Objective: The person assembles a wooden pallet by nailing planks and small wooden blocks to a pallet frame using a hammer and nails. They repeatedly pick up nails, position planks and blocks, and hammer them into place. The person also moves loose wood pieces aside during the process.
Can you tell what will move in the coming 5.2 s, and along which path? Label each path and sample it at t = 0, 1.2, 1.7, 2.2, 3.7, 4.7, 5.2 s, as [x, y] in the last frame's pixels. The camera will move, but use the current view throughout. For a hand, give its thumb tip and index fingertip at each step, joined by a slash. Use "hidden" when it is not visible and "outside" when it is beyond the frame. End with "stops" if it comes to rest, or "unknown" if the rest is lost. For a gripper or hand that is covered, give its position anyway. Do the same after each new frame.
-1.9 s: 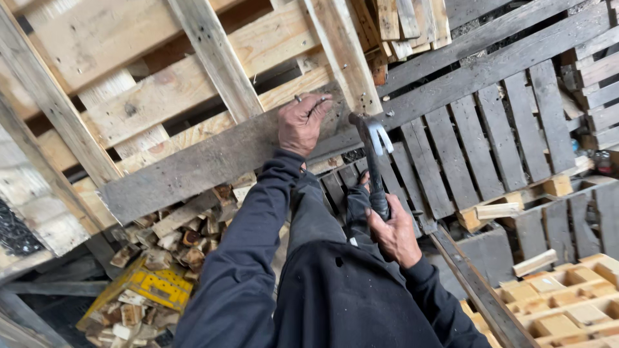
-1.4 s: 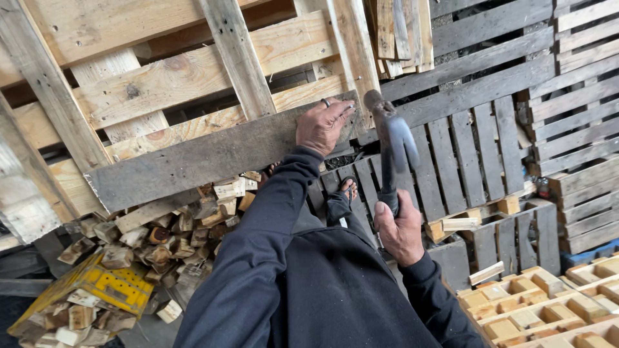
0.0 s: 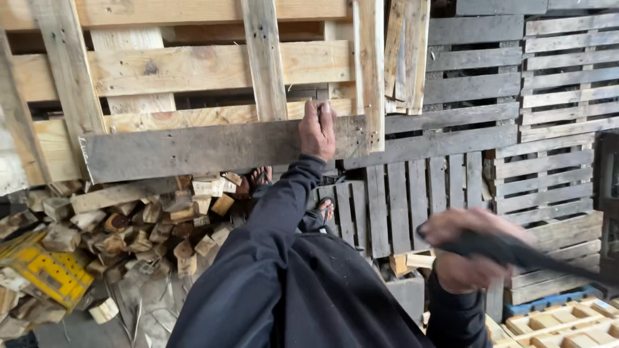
black-handled claw hammer: [542, 261] [379, 174] [372, 176] [363, 187] [415, 245] [501, 342] [523, 343]
handful of nails: [318, 104] [322, 99] [322, 106] [317, 172] [305, 131] [291, 94] [290, 93]
left hand: [326, 106]/[327, 109] [327, 108]/[328, 94] [320, 99]/[327, 96] [313, 147]/[320, 149] [315, 127]/[324, 121] [296, 101]/[297, 100] [295, 100]/[297, 99]
right hand: [484, 232]/[459, 228] [380, 205]/[380, 208] [372, 206]/[370, 214] [359, 212]/[358, 220] [369, 260]/[365, 254] [437, 279]/[412, 251] [459, 263]/[438, 242]

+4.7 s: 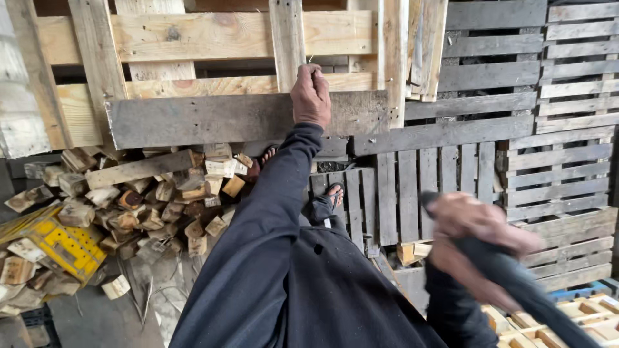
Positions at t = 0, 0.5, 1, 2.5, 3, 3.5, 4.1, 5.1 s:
black-handled claw hammer: [532, 295] [561, 289] [382, 139] [311, 83] stops
weathered grey wooden plank: [250, 118] [250, 118] [250, 118] [250, 118] [253, 116] [265, 115] [270, 116] [275, 117]
handful of nails: [312, 64] [312, 62] hidden hidden hidden hidden hidden [184, 122]
left hand: [317, 70]/[318, 70] [317, 69]/[318, 69] [316, 49]/[318, 46] [239, 148]/[207, 96] [259, 138]/[235, 80] [258, 142]/[234, 90] [258, 136]/[236, 95] [165, 88]/[166, 101]
right hand: [462, 242]/[435, 217] [488, 223]/[465, 205] [383, 168]/[384, 179] [299, 156]/[310, 130] [259, 130]/[264, 85] [278, 123]/[258, 123] [277, 126]/[253, 128] [281, 153]/[294, 125]

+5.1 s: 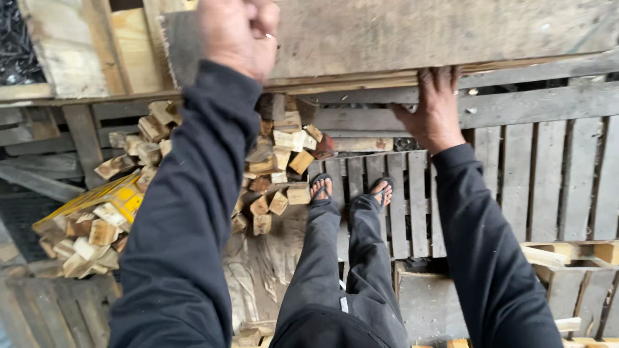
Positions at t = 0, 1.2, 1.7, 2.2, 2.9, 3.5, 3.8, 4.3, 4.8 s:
black-handled claw hammer: outside outside outside outside [449, 188] [454, 131] hidden hidden hidden
weathered grey wooden plank: [397, 34] [372, 38] [371, 28] stops
handful of nails: [265, 35] [288, 184] [320, 140] [360, 29] [387, 39] [395, 46] outside hidden hidden
left hand: outside [284, 166]/[294, 154] [314, 122]/[316, 121] [385, 32]/[381, 27] [399, 54]/[401, 43] [396, 52]/[402, 44] outside outside outside
right hand: [388, 103]/[417, 55] [383, 107]/[425, 52] [478, 79]/[471, 69] outside [427, 241]/[430, 242] [437, 202]/[438, 212] [561, 347]/[522, 262] outside unknown

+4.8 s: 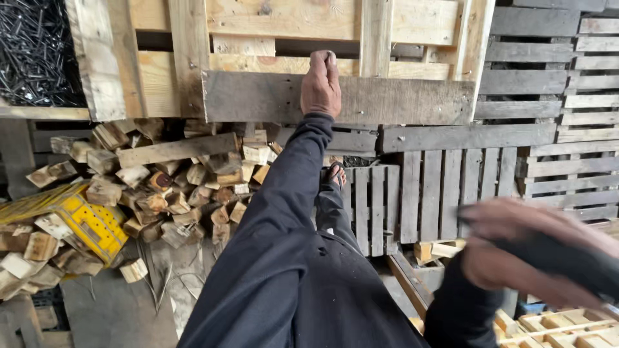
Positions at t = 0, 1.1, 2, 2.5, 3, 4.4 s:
black-handled claw hammer: [566, 263] [381, 155] [365, 143] [370, 140] [366, 165] [371, 141]
handful of nails: hidden [322, 63] [328, 101] hidden hidden hidden
left hand: [332, 59]/[329, 56] [332, 53]/[330, 61] [339, 104]/[338, 98] [301, 53]/[298, 50] [336, 71]/[315, 79] [294, 54]/[289, 49]
right hand: [568, 254]/[525, 244] [380, 189]/[379, 198] [369, 183]/[374, 188] [378, 180]/[384, 184] [401, 164]/[405, 148] [391, 167]/[390, 176]

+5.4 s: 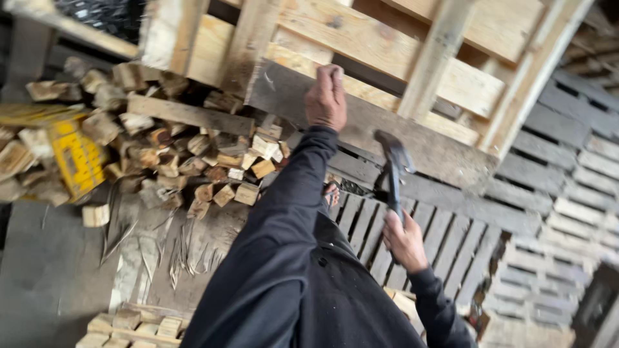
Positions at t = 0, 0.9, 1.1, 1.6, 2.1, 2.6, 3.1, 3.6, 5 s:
black-handled claw hammer: [394, 184] [337, 182] [349, 202] [414, 121] [415, 71] [393, 78] stops
weathered grey wooden plank: [372, 128] [372, 128] [372, 128] [372, 128] [372, 128] [362, 125] [354, 116] [359, 124] [359, 122]
left hand: [339, 71]/[337, 67] [267, 86]/[258, 77] [267, 84]/[259, 73] [268, 87]/[257, 57] [259, 115]/[268, 57] [261, 112]/[253, 69] [260, 93]/[258, 87] [254, 121]/[263, 52] [260, 112]/[265, 88]
right hand: [397, 217]/[391, 219] [330, 217]/[342, 222] [347, 229]/[359, 224] [419, 166]/[436, 146] [425, 112]/[432, 98] [283, 142]/[303, 116] [293, 109]/[299, 96] [296, 114]/[298, 98] [292, 120]/[275, 105]

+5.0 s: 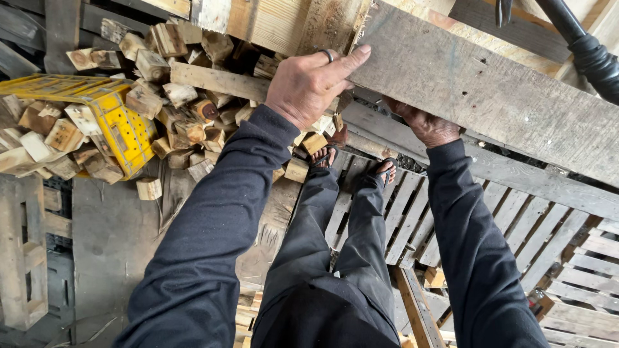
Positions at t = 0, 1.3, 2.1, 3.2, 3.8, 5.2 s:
black-handled claw hammer: [571, 31] [571, 31] [571, 31] [494, 178] [459, 168] hidden
weathered grey wooden plank: [503, 97] [510, 100] [533, 105] stops
handful of nails: hidden hidden [382, 160] [386, 77] [391, 75] hidden
left hand: [350, 84]/[369, 49] [358, 79]/[341, 62] [368, 137]/[377, 132] [411, 78]/[410, 71] [412, 84]/[414, 71] outside
right hand: [385, 92]/[369, 73] [389, 86]/[374, 67] outside [476, 229]/[476, 219] [440, 217]/[441, 219] outside

